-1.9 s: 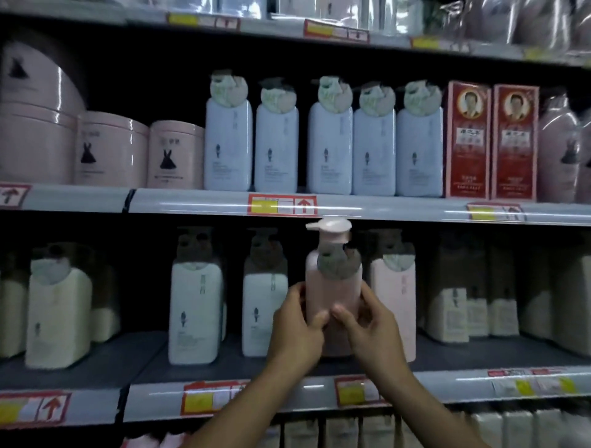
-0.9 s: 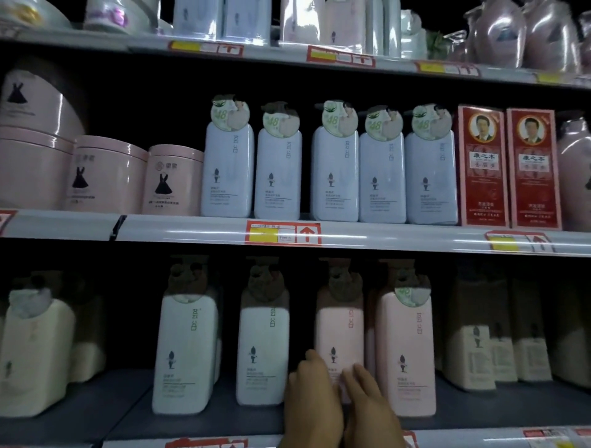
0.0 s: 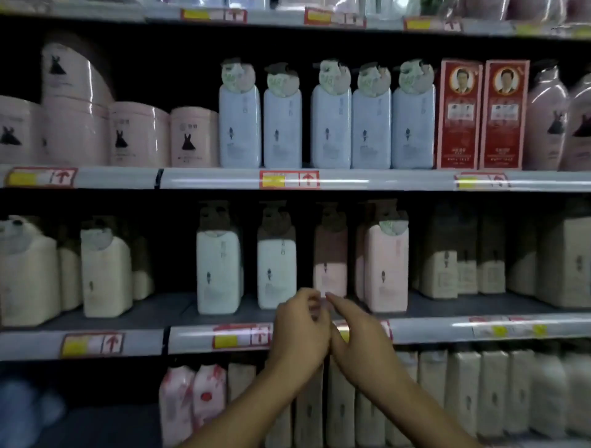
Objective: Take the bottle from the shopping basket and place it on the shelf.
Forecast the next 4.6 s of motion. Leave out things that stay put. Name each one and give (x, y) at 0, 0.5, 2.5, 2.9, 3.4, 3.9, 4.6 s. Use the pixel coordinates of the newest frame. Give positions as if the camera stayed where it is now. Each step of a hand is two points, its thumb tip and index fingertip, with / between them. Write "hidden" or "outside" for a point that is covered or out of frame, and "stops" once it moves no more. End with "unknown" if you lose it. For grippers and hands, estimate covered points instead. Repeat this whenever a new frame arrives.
pink pump bottle: hidden outside (343, 413) (342, 257) (333, 264) (336, 263) (336, 269)
left hand: (324, 304)/(325, 297) outside (324, 447)/outside (341, 273)/(327, 252) (331, 275)/(322, 260) (329, 282)/(324, 274) outside
right hand: (329, 321)/(322, 289) outside outside (342, 274)/(349, 256) (338, 273)/(360, 253) (348, 285)/(362, 256) outside

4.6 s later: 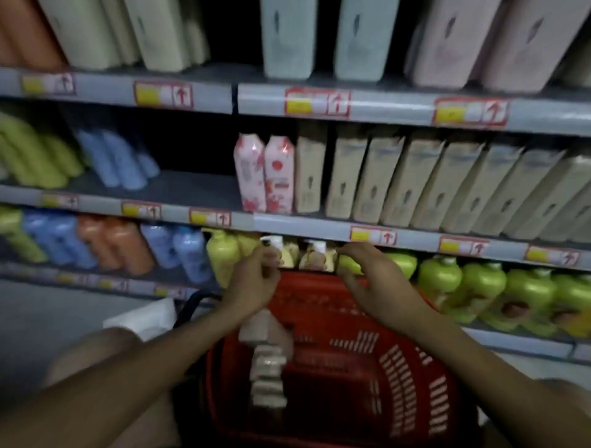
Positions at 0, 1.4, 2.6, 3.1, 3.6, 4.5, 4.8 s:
tall cream pump bottle: (264, 331) (328, 304) (349, 289) (459, 212) outside outside outside
left hand: (275, 270)/(278, 263) (293, 254)/(294, 251) (344, 319)/(332, 276) (426, 275)/(419, 201) outside outside outside
right hand: (339, 269)/(339, 252) (320, 317)/(328, 289) (353, 267)/(348, 272) (443, 214)/(462, 190) outside outside outside

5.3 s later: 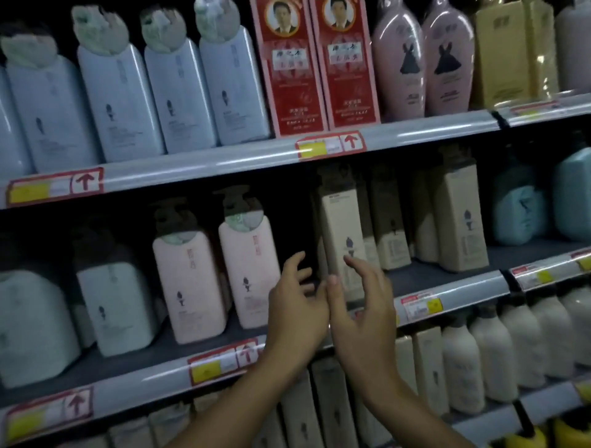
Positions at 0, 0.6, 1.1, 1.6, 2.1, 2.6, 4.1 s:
tall cream pump bottle: outside outside outside outside outside outside (411, 221)
left hand: (330, 278)/(305, 248) outside outside outside outside outside (416, 236)/(402, 229)
right hand: (337, 275)/(342, 257) outside outside outside outside outside (415, 234)/(413, 211)

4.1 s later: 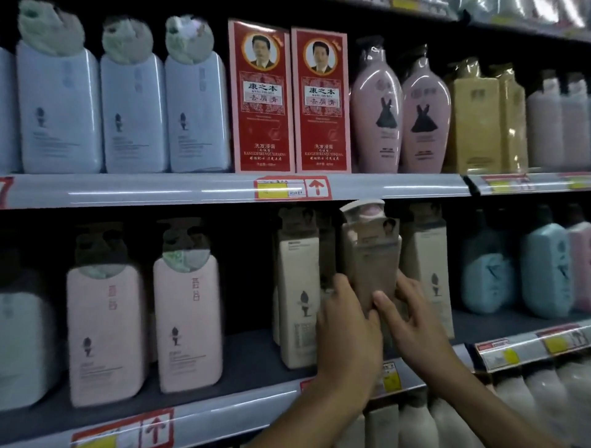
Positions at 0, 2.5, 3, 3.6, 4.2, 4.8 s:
tall cream pump bottle: (372, 282) hidden hidden (347, 279) stops
tall cream pump bottle: hidden hidden hidden outside outside (414, 283)

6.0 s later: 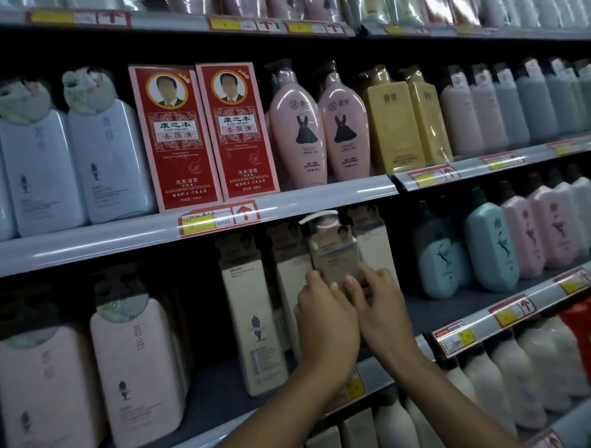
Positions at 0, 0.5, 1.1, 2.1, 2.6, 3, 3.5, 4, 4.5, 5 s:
tall cream pump bottle: (336, 277) (339, 274) (333, 274) (333, 289) (333, 289) (333, 289) (333, 289) (335, 281) (337, 285) (340, 283)
left hand: (333, 279)/(333, 281) (353, 263)/(340, 267) (354, 282)/(350, 279) (115, 425)/(119, 393) outside outside (315, 337)/(312, 308) (325, 330)/(329, 290) (380, 304)/(340, 272) (376, 322)/(365, 303)
right hand: (347, 278)/(345, 282) (350, 266)/(350, 256) (353, 285)/(350, 270) (134, 425)/(171, 380) outside (238, 378)/(240, 374) (325, 268)/(339, 252) (334, 292)/(348, 269) (374, 316)/(366, 286) (373, 320)/(366, 293)

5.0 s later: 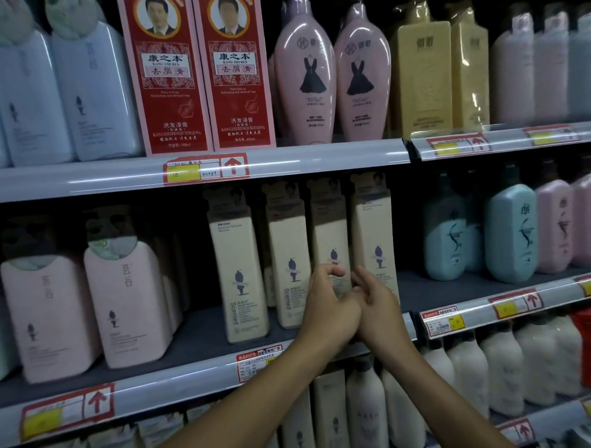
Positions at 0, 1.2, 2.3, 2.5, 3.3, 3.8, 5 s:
left hand: (357, 295)/(350, 275) (357, 289)/(354, 287) (309, 290)/(300, 285) (248, 303)/(239, 298) (233, 308)/(216, 315) (80, 352)/(56, 343) outside
right hand: (359, 292)/(358, 264) (341, 292)/(342, 275) (304, 308)/(316, 265) (274, 299)/(285, 265) (250, 313)/(258, 277) (127, 331)/(149, 290) outside

